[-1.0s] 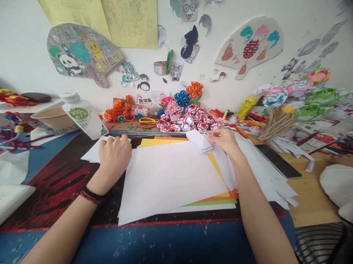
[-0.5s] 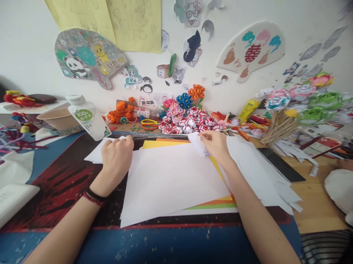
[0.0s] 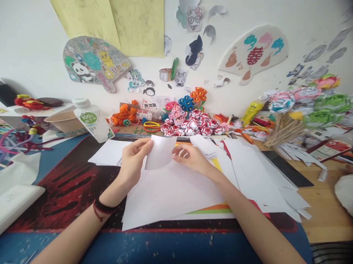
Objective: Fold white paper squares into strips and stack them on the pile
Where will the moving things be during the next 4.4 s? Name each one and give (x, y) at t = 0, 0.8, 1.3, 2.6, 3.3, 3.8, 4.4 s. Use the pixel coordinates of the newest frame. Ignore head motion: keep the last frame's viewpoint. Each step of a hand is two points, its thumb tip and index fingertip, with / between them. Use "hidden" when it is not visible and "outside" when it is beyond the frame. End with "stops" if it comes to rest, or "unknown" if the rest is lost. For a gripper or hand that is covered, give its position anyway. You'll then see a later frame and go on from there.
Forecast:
small white paper square: (161, 153) (169, 152) (172, 155) (170, 159) stops
left hand: (153, 142)/(156, 140) (157, 143)/(163, 146) (165, 151)/(172, 152) (171, 156)/(169, 158) (171, 156)/(168, 158) (172, 157)/(168, 159) (171, 157)/(170, 161)
right hand: (172, 157)/(172, 153) (175, 154)/(178, 158) (174, 157)/(177, 160) (177, 153)/(178, 158) stops

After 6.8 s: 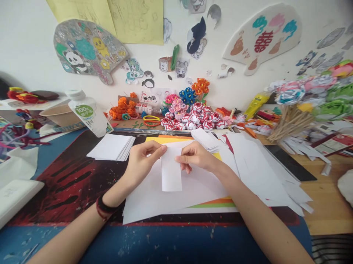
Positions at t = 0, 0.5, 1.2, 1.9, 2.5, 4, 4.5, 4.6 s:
small white paper square: (172, 166) (173, 160) (176, 151) (177, 154) (174, 165) (178, 166) (180, 163) (178, 162)
left hand: (166, 148)/(164, 155) (170, 151)/(168, 159) (172, 153)/(169, 160) (170, 154)/(167, 164) (169, 157)/(168, 162) (170, 150)/(168, 159) (168, 150)/(169, 157) (166, 148)/(166, 155)
right hand: (176, 160)/(182, 168) (178, 154)/(183, 162) (182, 145)/(185, 155) (182, 150)/(180, 150) (173, 152)/(183, 159) (176, 158)/(175, 161) (180, 156)/(181, 160) (182, 156)/(183, 159)

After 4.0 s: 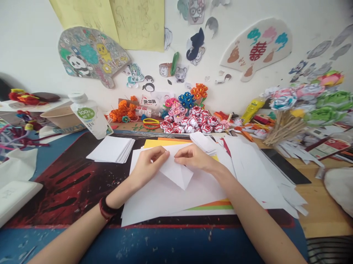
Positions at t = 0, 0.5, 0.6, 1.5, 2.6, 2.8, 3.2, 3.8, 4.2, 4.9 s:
small white paper square: (177, 168) (179, 165) (177, 164) (170, 156) (173, 170) (174, 170) (176, 165) (181, 155) (177, 152) (177, 167)
left hand: (170, 152)/(167, 162) (168, 152)/(168, 159) (166, 150)/(166, 157) (166, 150)/(168, 145) (167, 163)/(165, 169) (167, 163)/(166, 169) (166, 163)/(165, 168) (162, 161)/(160, 167) (169, 150)/(165, 158) (172, 156)/(172, 160)
right hand: (175, 160)/(174, 163) (179, 158)/(180, 162) (181, 158)/(182, 162) (176, 150)/(167, 145) (174, 156)/(172, 163) (176, 154)/(174, 161) (179, 151)/(176, 158) (196, 137)/(194, 141) (184, 141)/(183, 143) (176, 160)/(176, 165)

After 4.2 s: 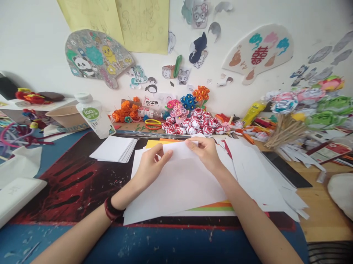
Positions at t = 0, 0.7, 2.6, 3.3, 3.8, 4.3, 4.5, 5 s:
small white paper square: (179, 153) (178, 168) (148, 142) (172, 153) (172, 154) (170, 157) (169, 157) (175, 153)
left hand: (171, 151)/(167, 158) (174, 157)/(174, 161) (140, 135)/(142, 133) (175, 160)/(172, 143) (175, 159)/(173, 149) (169, 154)/(170, 157) (169, 153)/(168, 157) (171, 153)/(169, 160)
right hand: (186, 143)/(185, 144) (178, 160)/(178, 165) (184, 153)/(186, 159) (180, 150)/(183, 155) (181, 147)/(179, 153) (177, 154)/(175, 154) (174, 156)/(176, 155) (170, 160)/(171, 145)

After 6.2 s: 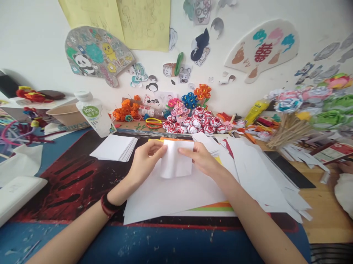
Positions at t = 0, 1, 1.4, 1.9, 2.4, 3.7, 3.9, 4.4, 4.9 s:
small white paper square: (176, 159) (172, 171) (172, 177) (173, 179) (174, 183) (174, 160) (175, 158) (174, 155) (176, 152)
left hand: (167, 148)/(165, 150) (174, 154)/(170, 153) (173, 156)/(173, 158) (175, 157)/(174, 161) (174, 155)/(174, 157) (167, 149)/(164, 152) (166, 149)/(163, 154) (163, 146)/(162, 151) (167, 148)/(162, 156)
right hand: (180, 150)/(173, 146) (177, 156)/(176, 159) (177, 158)/(175, 161) (177, 160)/(176, 164) (177, 157)/(176, 160) (182, 154)/(180, 151) (183, 152)/(183, 152) (181, 155)/(177, 151) (184, 150)/(183, 151)

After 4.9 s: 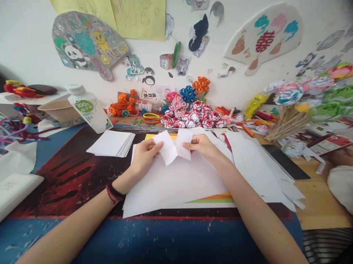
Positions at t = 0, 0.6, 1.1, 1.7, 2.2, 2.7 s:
small white paper square: (174, 147) (172, 141) (172, 142) (164, 142) (167, 142) (167, 143)
left hand: (164, 143)/(160, 151) (167, 145)/(167, 148) (166, 144)/(164, 151) (163, 142)/(161, 148) (165, 144)/(162, 149) (167, 145)/(159, 152)
right hand: (182, 145)/(181, 145) (180, 147)/(179, 146) (182, 145)/(180, 146) (185, 140)/(185, 145) (176, 146)/(178, 156) (173, 149)/(178, 154)

